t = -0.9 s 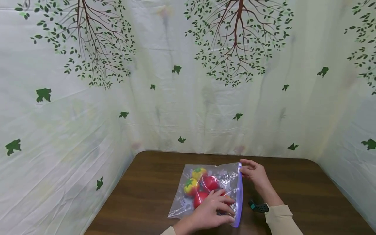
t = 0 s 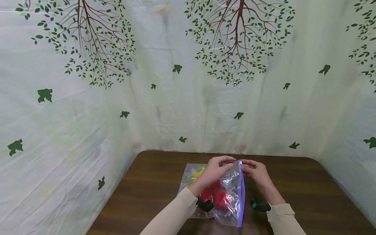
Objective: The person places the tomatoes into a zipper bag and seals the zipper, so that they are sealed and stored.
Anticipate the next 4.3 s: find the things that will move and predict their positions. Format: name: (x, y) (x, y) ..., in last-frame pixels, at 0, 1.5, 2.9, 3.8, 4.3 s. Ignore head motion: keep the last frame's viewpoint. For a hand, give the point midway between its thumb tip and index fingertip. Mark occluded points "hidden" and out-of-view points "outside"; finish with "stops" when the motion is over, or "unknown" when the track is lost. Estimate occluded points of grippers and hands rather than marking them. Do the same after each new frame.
right hand: (235, 163) (234, 163) (230, 164) (227, 168) (226, 170)

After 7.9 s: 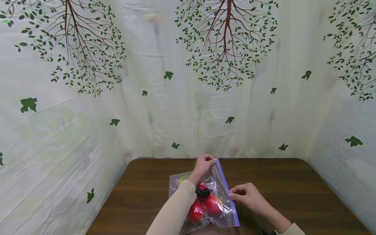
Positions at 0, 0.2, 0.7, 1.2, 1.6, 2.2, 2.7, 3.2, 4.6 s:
clear zipper bag of tomatoes: (207, 199) (207, 199) (207, 199) (206, 198) (206, 197) (209, 197) (213, 198) (219, 196) (228, 197)
left hand: (210, 160) (211, 160) (211, 160) (209, 158) (208, 157) (213, 157) (221, 156) (222, 155) (215, 192)
right hand: (223, 195) (224, 197) (225, 200) (227, 205) (230, 213) (234, 216) (232, 198) (237, 193) (253, 198)

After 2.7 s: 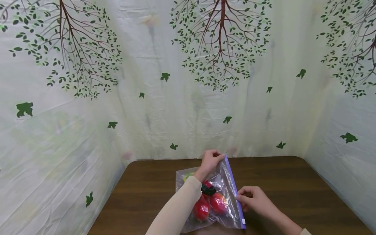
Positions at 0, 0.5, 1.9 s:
clear zipper bag of tomatoes: (213, 198) (218, 196) (228, 196)
left hand: (219, 156) (220, 155) (214, 192)
right hand: (231, 198) (236, 192) (252, 196)

